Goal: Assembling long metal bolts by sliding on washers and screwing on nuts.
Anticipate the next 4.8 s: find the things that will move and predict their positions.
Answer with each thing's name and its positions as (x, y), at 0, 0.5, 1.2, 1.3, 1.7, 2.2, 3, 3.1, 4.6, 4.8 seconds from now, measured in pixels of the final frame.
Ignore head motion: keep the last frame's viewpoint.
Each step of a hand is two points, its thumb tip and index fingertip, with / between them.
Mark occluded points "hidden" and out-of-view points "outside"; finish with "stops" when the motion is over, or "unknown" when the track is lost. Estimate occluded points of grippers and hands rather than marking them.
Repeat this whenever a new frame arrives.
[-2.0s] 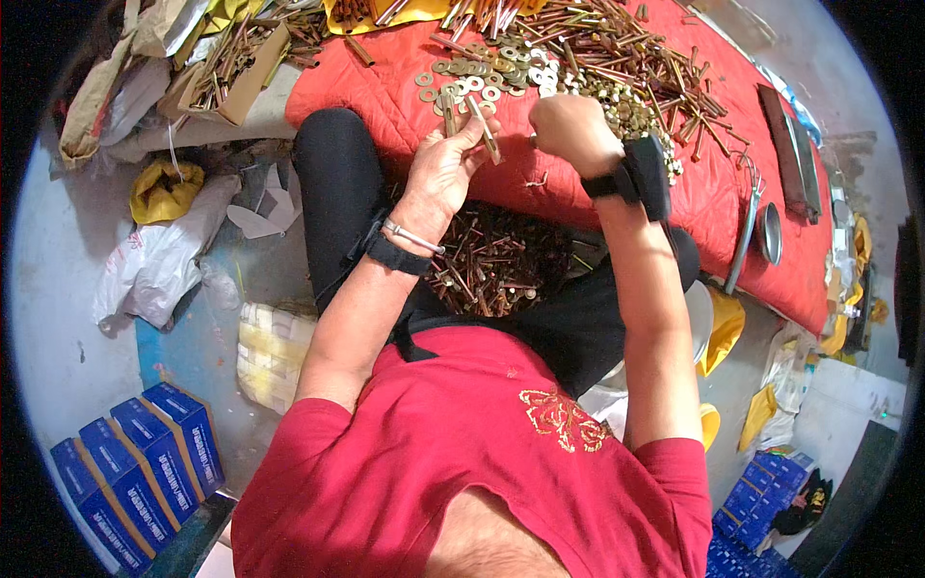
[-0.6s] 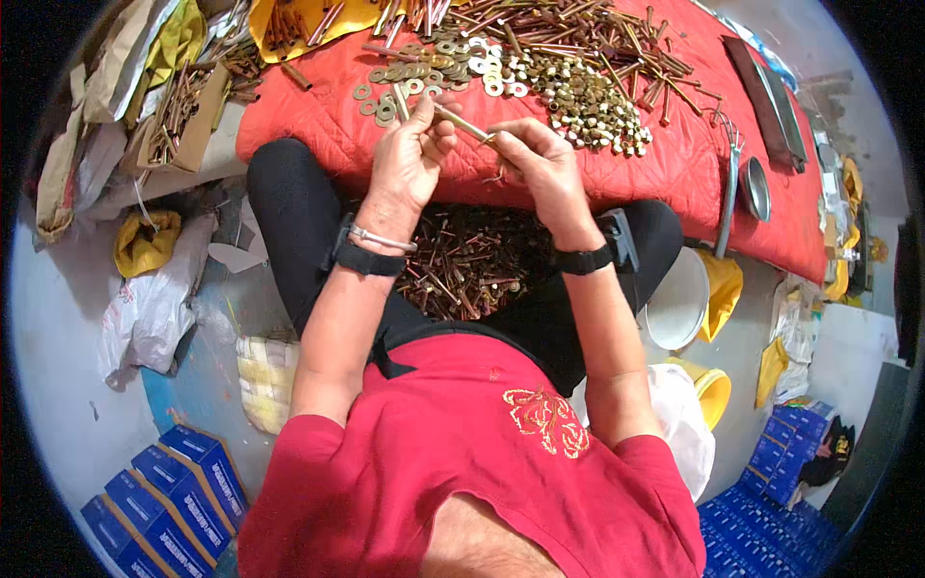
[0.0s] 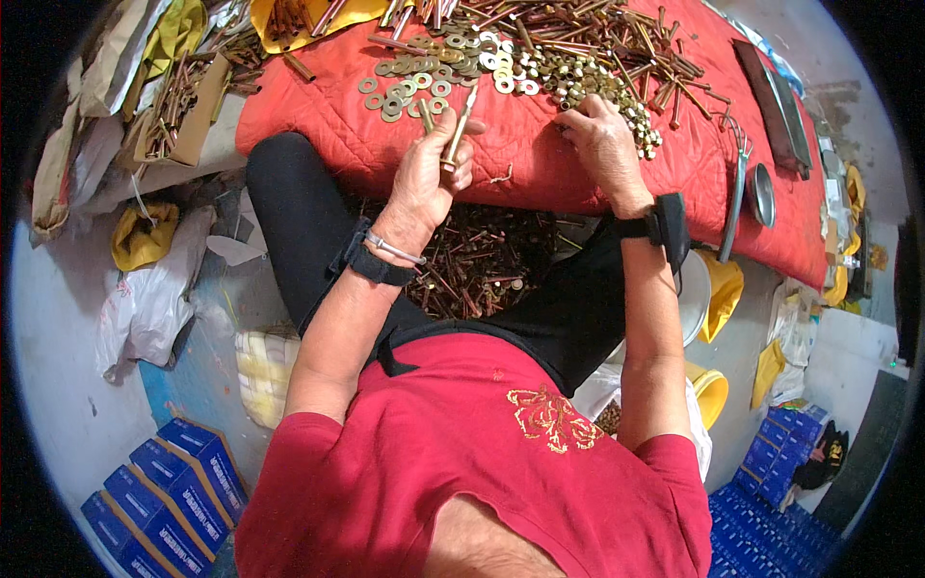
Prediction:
brass-coloured bolt sleeve: (457, 134) (477, 171) (484, 183) (490, 185) (508, 185) (496, 178) (498, 190) (501, 192) hidden hidden
brass-coloured bolt sleeve: (425, 116) (451, 142) (463, 148) (467, 149) (478, 159) (470, 149) (474, 157) (478, 160) (475, 149) (443, 111)
long metal bolt: (471, 98) (504, 144) hidden hidden hidden hidden hidden hidden hidden hidden
small brass nut: hidden (516, 133) (542, 151) (542, 156) (545, 165) (537, 151) (535, 171) (540, 174) hidden hidden
left hand: (445, 112)/(477, 130) (477, 149)/(492, 180) (486, 166)/(494, 197) (490, 167)/(496, 198) (504, 174)/(500, 207) (496, 163)/(499, 197) (499, 173)/(500, 206) (500, 176)/(500, 209) (494, 165)/(490, 163) (459, 115)/(458, 118)
right hand: (572, 125)/(565, 118) (523, 140)/(515, 126) (544, 155)/(544, 150) (545, 154)/(547, 153) (548, 152)/(539, 161) (538, 138)/(539, 103) (533, 154)/(531, 120) (531, 157)/(530, 121) (568, 75)/(565, 68) (572, 55)/(568, 45)

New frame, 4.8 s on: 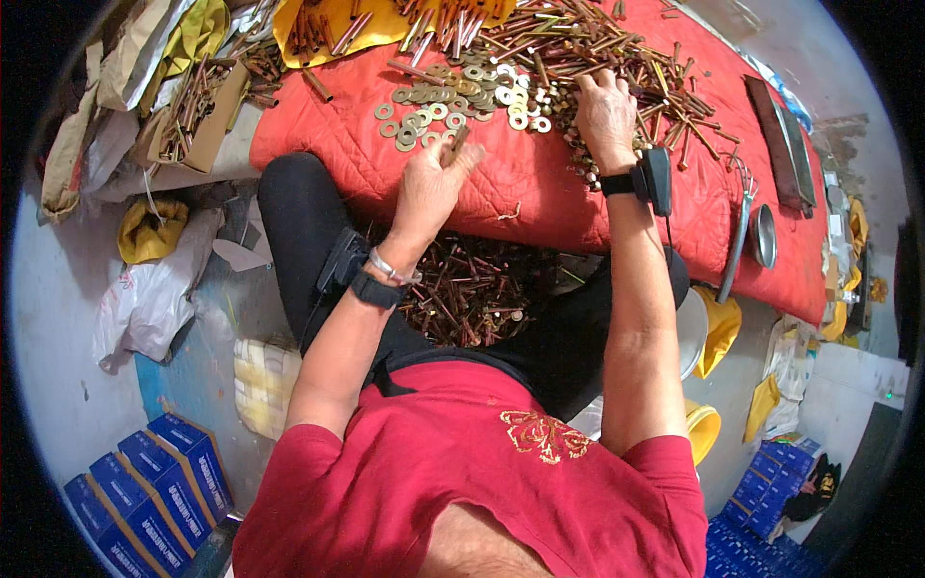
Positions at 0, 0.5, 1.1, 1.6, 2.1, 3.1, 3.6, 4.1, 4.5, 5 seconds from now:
brass-coloured bolt sleeve: (455, 143) (515, 163) (439, 152) (456, 162) (483, 162) (460, 181) (514, 196) (523, 194) (521, 198) (514, 199)
long metal bolt: hidden (611, 69) (532, 131) (513, 128) (522, 180) (471, 143) hidden hidden hidden hidden
left hand: (471, 149)/(470, 151) (492, 163)/(514, 136) (444, 145)/(463, 160) (446, 149)/(455, 142) (462, 154)/(469, 145) (452, 155)/(473, 158) (505, 193)/(507, 198) (512, 199)/(514, 204) stops
right hand: (585, 91)/(582, 80) (617, 81)/(616, 71) (535, 133)/(538, 132) (520, 133)/(519, 129) (532, 195)/(525, 169) (537, 127)/(541, 121) (541, 184)/(541, 176) (554, 177)/(552, 185) (538, 172)/(541, 138) (535, 175)/(535, 149)

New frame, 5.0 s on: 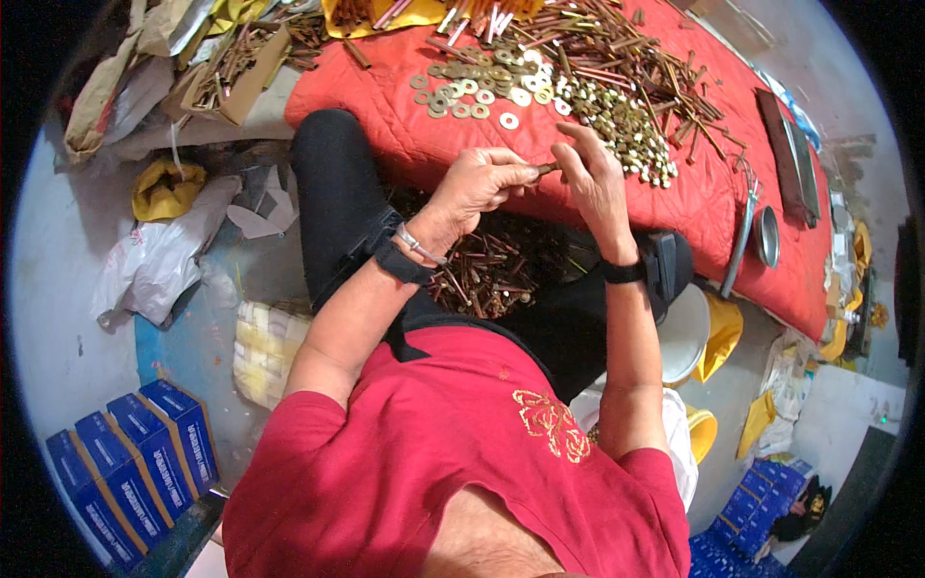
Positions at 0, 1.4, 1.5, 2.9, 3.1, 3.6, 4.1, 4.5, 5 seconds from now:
bunch of copper-coloured sleeves: hidden hidden hidden (414, 26) (432, 35) (453, 62) (447, 86) (438, 94) (459, 92)
copper-coloured bolt sleeve: hidden hidden hidden hidden hidden hidden (487, 114) (488, 116) (509, 122)
long metal bolt: hidden hidden hidden (574, 133) (550, 104) (528, 129) (520, 125) (515, 138) (533, 141)
small brass nut: (558, 166) (547, 162) (539, 156) hidden hidden hidden hidden hidden hidden
left hand: (535, 168)/(534, 177) (516, 162)/(516, 170) (515, 158)/(515, 165) (415, 21)/(417, 20) (433, 24)/(445, 21) (466, 67)/(476, 68) (467, 93)/(479, 88) (465, 96)/(467, 88) (489, 104)/(490, 92)
right hand: (560, 152)/(561, 129) (552, 153)/(555, 128) (542, 138)/(549, 113) (577, 130)/(589, 129) (549, 100)/(554, 99) (533, 135)/(528, 126) (524, 128)/(526, 128) (517, 144)/(518, 130) (533, 130)/(535, 123)

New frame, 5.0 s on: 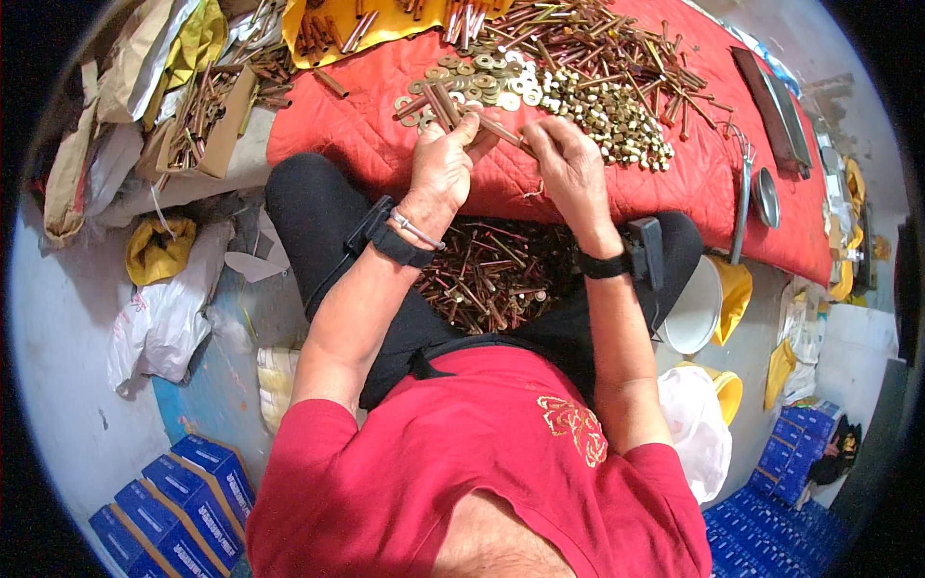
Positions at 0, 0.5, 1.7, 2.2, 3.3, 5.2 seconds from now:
bunch of copper-coloured sleeves: (441, 107) (450, 108) (497, 121) (501, 120) (507, 121) (431, 100)
copper-coloured bolt sleeve: (499, 130) (477, 137) (498, 160) (521, 150) (510, 159) hidden
long metal bolt: (526, 146) (483, 105) hidden hidden hidden hidden
small brass nut: hidden (561, 122) (551, 134) (554, 134) (538, 147) hidden
left hand: (475, 114)/(472, 100) (468, 109)/(488, 117) (505, 139)/(518, 157) (518, 143)/(518, 151) (516, 143)/(518, 155) (441, 109)/(420, 103)
right hand: (526, 135)/(526, 127) (562, 118)/(572, 117) (549, 145)/(542, 136) (554, 136)/(549, 153) (541, 129)/(538, 98) (574, 58)/(573, 54)

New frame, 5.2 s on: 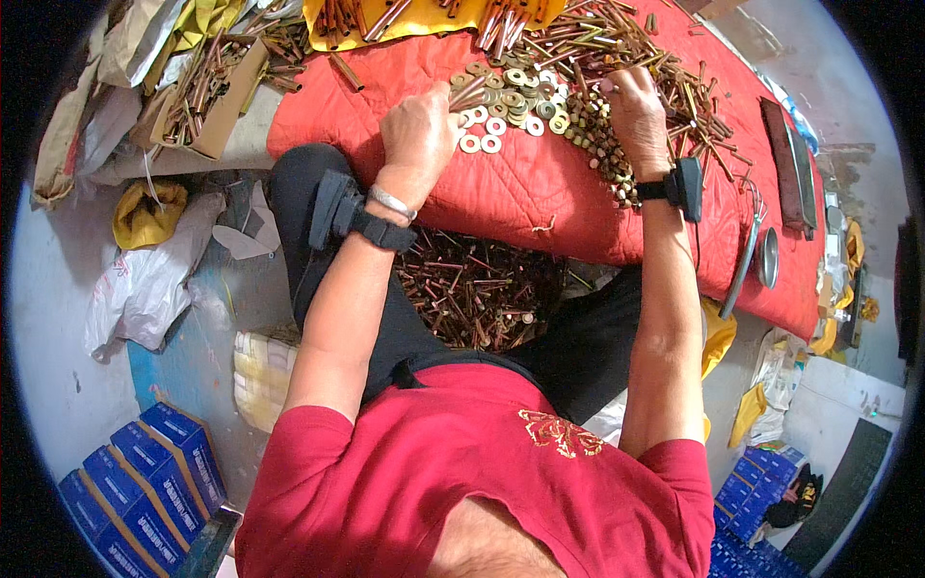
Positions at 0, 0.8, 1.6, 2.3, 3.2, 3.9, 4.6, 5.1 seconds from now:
bunch of copper-coloured sleeves: (452, 104) (454, 110) (442, 112) (485, 131) (520, 150) stops
copper-coloured bolt sleeve: hidden hidden (490, 131) (524, 156) (535, 185) (530, 191) stops
long metal bolt: (607, 85) (548, 130) (553, 155) (539, 178) (560, 174) hidden hidden hidden
left hand: (461, 115)/(440, 105) (479, 117)/(480, 123) (479, 121)/(480, 122) (517, 137)/(509, 144) (540, 169)/(540, 186) (532, 182)/(530, 185) (540, 178)/(535, 192) (533, 176)/(532, 181)
right hand: (610, 86)/(611, 82) (552, 133)/(559, 135) (558, 167)/(555, 153) (543, 122)/(539, 108) (583, 171)/(584, 158) (570, 162)/(567, 136) (571, 163)/(574, 130) (564, 171)/(568, 136)

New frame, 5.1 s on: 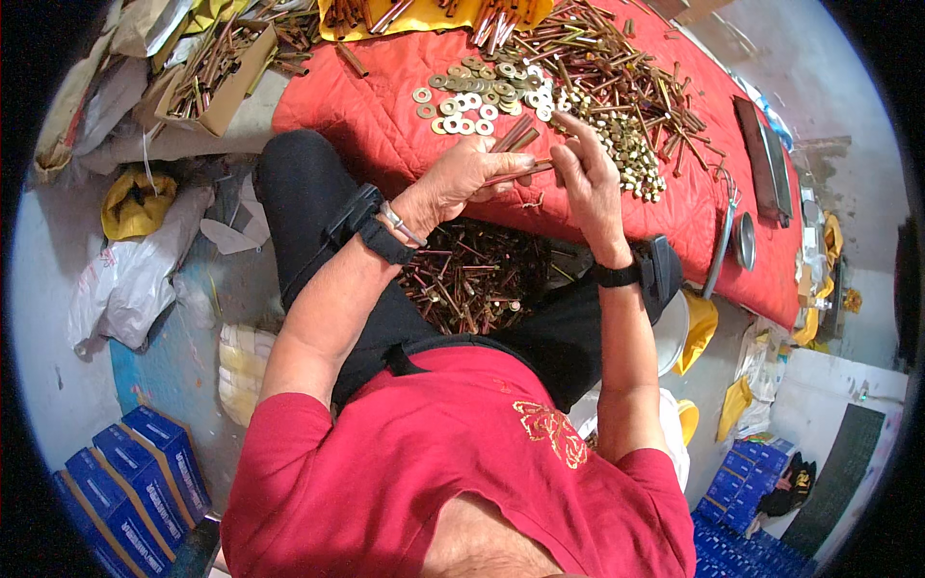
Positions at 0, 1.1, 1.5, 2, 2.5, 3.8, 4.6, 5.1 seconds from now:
bunch of copper-coloured sleeves: (515, 136) (521, 146) (521, 154) (497, 112) (456, 92) (509, 152) (476, 118) (478, 109)
brass-coloured bolt sleeve: hidden hidden hidden hidden hidden (525, 172) (505, 133) (497, 140)
long metal bolt: hidden hidden hidden (621, 87) (526, 142) (549, 177) (532, 138) (521, 114)
left hand: (526, 156)/(524, 163) (532, 171)/(524, 187) (525, 177)/(525, 185) (504, 129)/(502, 129) (463, 97)/(480, 105) (514, 166)/(518, 169) (496, 118)/(505, 125) (496, 114)/(514, 142)
right hand: (554, 153)/(557, 123) (554, 150)/(538, 142) (620, 117)/(608, 96) (624, 106)/(622, 88) (534, 148)/(535, 141) (556, 181)/(547, 166) (531, 101)/(519, 92) (571, 144)/(583, 142)

